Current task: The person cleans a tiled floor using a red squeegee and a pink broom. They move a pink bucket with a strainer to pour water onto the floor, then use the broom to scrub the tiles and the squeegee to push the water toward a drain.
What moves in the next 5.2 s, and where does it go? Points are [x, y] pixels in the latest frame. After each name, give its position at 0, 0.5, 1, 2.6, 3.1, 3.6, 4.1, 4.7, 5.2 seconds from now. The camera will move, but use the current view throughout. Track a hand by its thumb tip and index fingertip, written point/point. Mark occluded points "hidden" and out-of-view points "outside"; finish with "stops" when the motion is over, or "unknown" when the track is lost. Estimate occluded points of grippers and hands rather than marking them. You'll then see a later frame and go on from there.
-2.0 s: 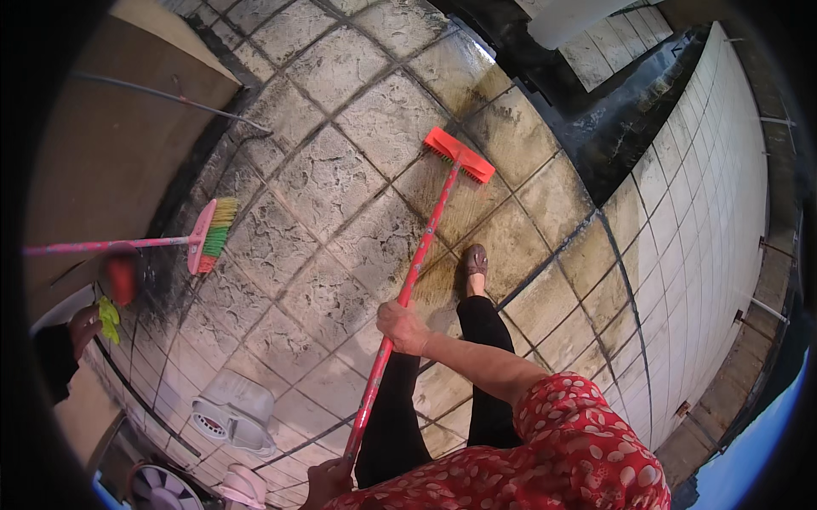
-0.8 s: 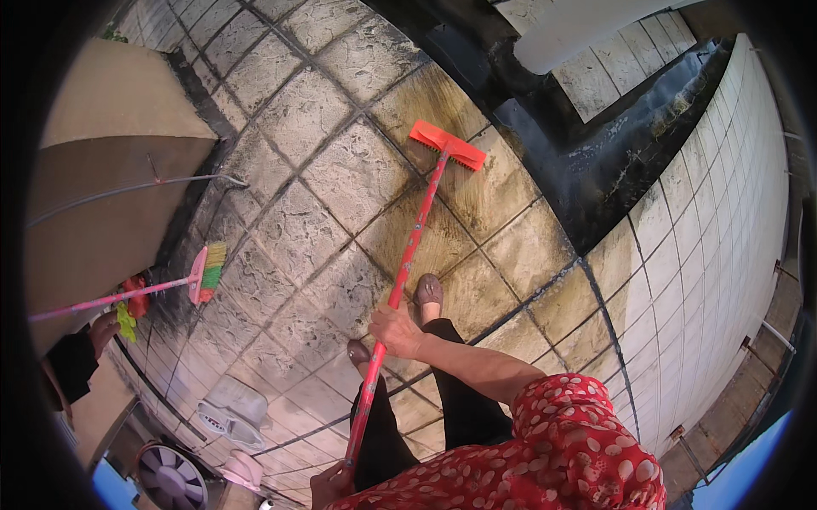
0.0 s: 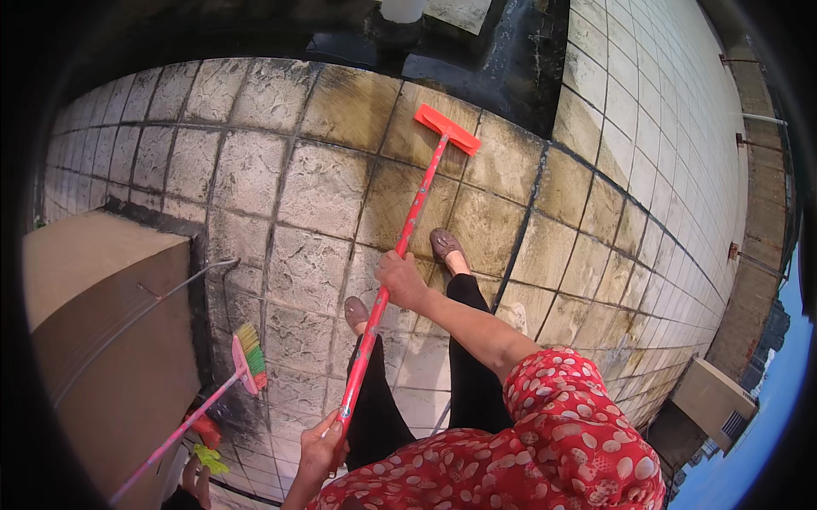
red long-handled scrub brush: [405, 237] [415, 264] [448, 277] [483, 369] [539, 402] [446, 490] outside outside outside
left hand: [340, 426]/[345, 414] [338, 374]/[343, 366] [351, 400]/[352, 396] [435, 422]/[418, 425] [455, 419]/[435, 417] [474, 460]/[460, 447] [479, 506]/[473, 498] outside outside
right hand: [382, 290]/[385, 283] [410, 264]/[415, 261] [414, 301]/[420, 299] [462, 383]/[456, 391] [505, 387]/[507, 391] [438, 471]/[436, 476] [422, 500]/[423, 502] outside outside

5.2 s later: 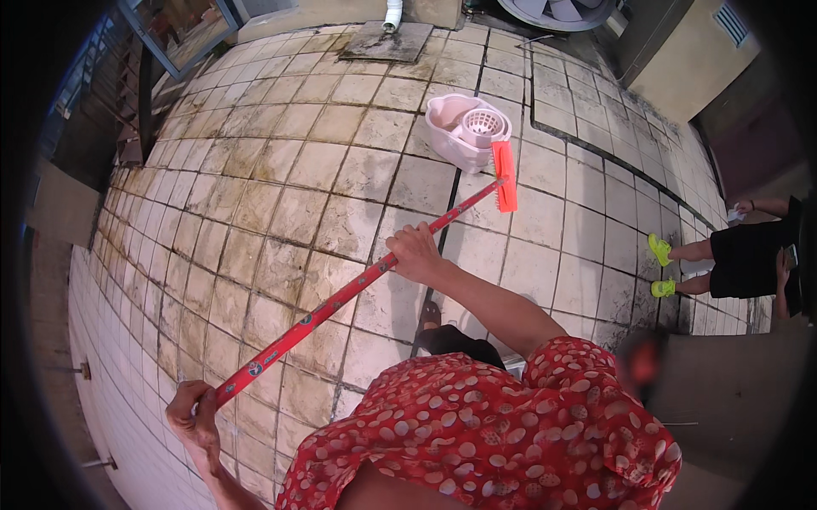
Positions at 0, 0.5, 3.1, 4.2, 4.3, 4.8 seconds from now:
red long-handled scrub brush: [387, 264] [354, 133] [350, 69] [362, 43] [381, 35] [494, 63]
left hand: [205, 395]/[205, 393] [208, 105]/[204, 114] [208, 1]/[202, 7] outside outside [558, 12]/[554, 11]
right hand: [399, 257]/[396, 254] [366, 107]/[366, 101] [337, 53]/[339, 50] [487, 102]/[490, 105] [495, 91]/[499, 99] [512, 27]/[511, 31]

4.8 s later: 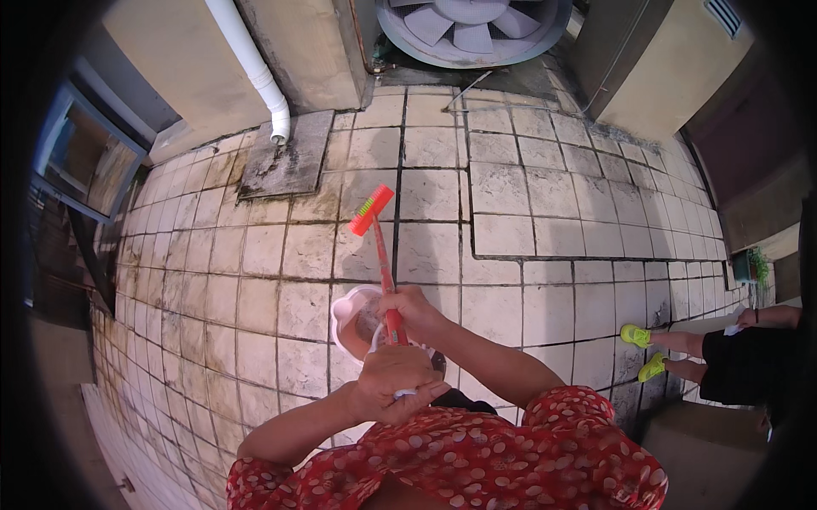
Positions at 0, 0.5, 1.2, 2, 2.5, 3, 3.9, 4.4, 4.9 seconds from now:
red long-handled scrub brush: [388, 287] [473, 223] [507, 191] [478, 186] stops
pink mop bucket with strainer: [363, 323] [363, 323] [363, 323] [363, 323] [379, 333] [353, 290] [255, 159] [201, 148] [151, 134]
left hand: [439, 384]/[428, 388] [356, 356]/[361, 362] [434, 373]/[442, 385] [426, 395]/[427, 393] [419, 371]/[423, 373] [380, 342]/[391, 343] [239, 219]/[248, 222] [190, 192]/[196, 194] [143, 169]/[147, 168]
right hand: [378, 303]/[380, 310] [484, 233]/[477, 228] [570, 218]/[569, 213] [417, 298]/[418, 281] [407, 292]/[403, 287] [379, 241]/[373, 238] [298, 134]/[297, 135] [234, 124]/[232, 126] [173, 126]/[175, 128]

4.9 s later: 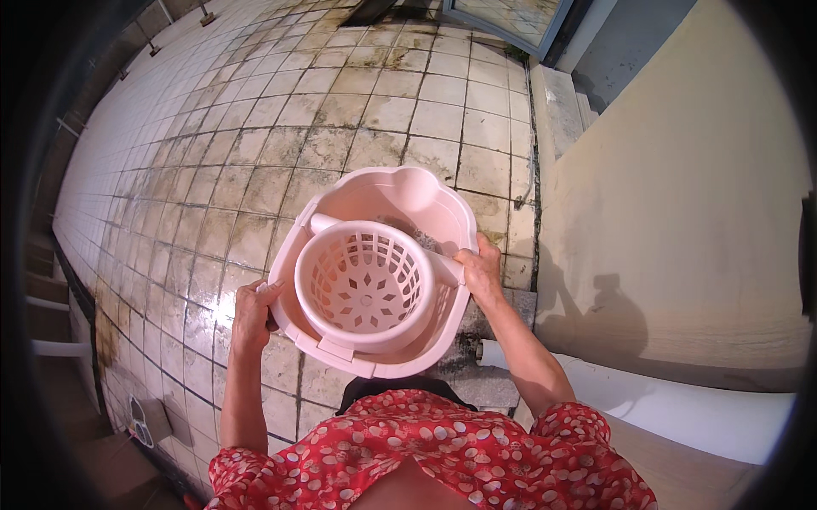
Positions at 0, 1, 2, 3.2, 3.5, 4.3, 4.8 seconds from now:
pink mop bucket with strainer: [373, 272] [419, 75] [402, 41] [492, 81] [475, 94] [352, 84] [463, 86]
left hand: [280, 281]/[281, 295] [364, 109]/[360, 111] [408, 63]/[406, 66] [538, 88]/[536, 93] [499, 96]/[498, 99] [401, 104]/[399, 110] [518, 92]/[518, 95]
right hand: [458, 254]/[463, 244] [438, 89]/[438, 93] [406, 34]/[400, 37] [465, 87]/[461, 92] [451, 105]/[452, 109] [341, 90]/[330, 97] [436, 98]/[431, 103]

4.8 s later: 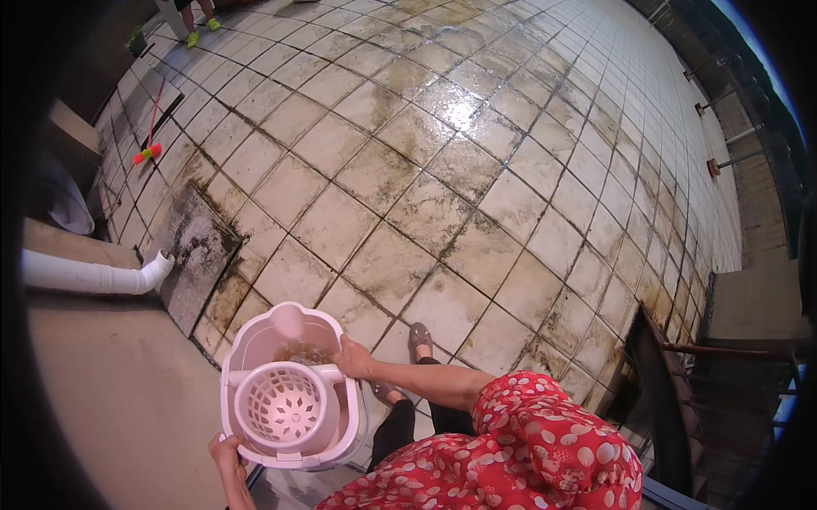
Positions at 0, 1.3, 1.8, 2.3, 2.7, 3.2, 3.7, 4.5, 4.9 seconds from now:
pink mop bucket with strainer: [291, 386] [309, 138] [237, 263] [211, 375] [223, 301] [290, 89] [270, 31] [263, 45] [330, 8]
left hand: [238, 437]/[236, 434] [242, 180]/[242, 180] [177, 312]/[179, 313] [172, 419]/[172, 423] [178, 328]/[178, 329] [253, 72]/[254, 73] [214, 42]/[215, 44] [227, 36]/[227, 36] outside
right hand: [338, 353]/[345, 345] [360, 120]/[366, 115] [290, 233]/[302, 230] [240, 333]/[240, 343] [257, 270]/[265, 271] [335, 104]/[338, 105] [308, 32]/[310, 33] [297, 50]/[299, 58] [358, 24]/[359, 27]

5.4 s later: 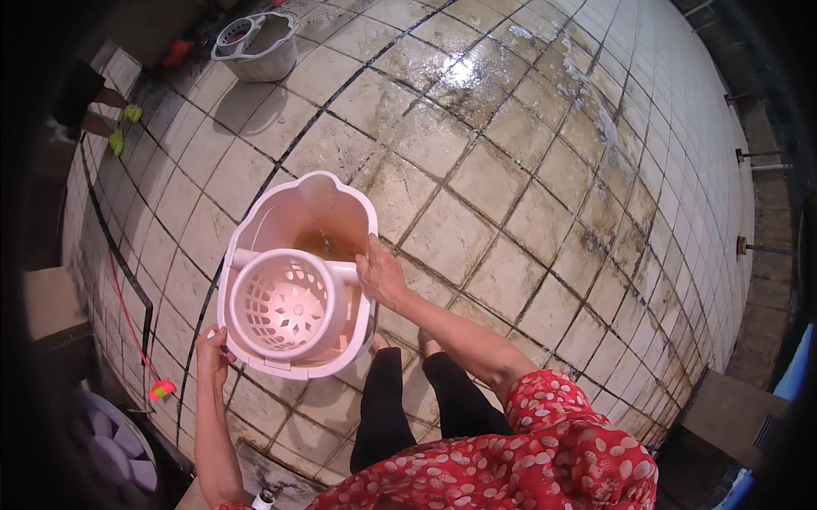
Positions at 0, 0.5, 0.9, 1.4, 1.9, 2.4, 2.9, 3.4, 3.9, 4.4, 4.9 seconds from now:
pink mop bucket with strainer: [297, 277] [234, 361] [266, 275] [344, 84] [279, 86] [236, 126] [336, 22] outside outside outside outside
left hand: [223, 328]/[227, 330] [173, 398]/[178, 397] [198, 268]/[199, 269] [281, 84]/[281, 86] [188, 133]/[193, 136] [150, 157]/[154, 159] outside outside [242, 3]/[243, 3] outside outside
right hand: [361, 258]/[369, 246] [288, 341]/[296, 332] [327, 253]/[333, 264] [399, 92]/[400, 93] [335, 77]/[344, 69] [289, 106]/[293, 118] [387, 49]/[384, 50] outside outside [358, 1]/[359, 9] outside

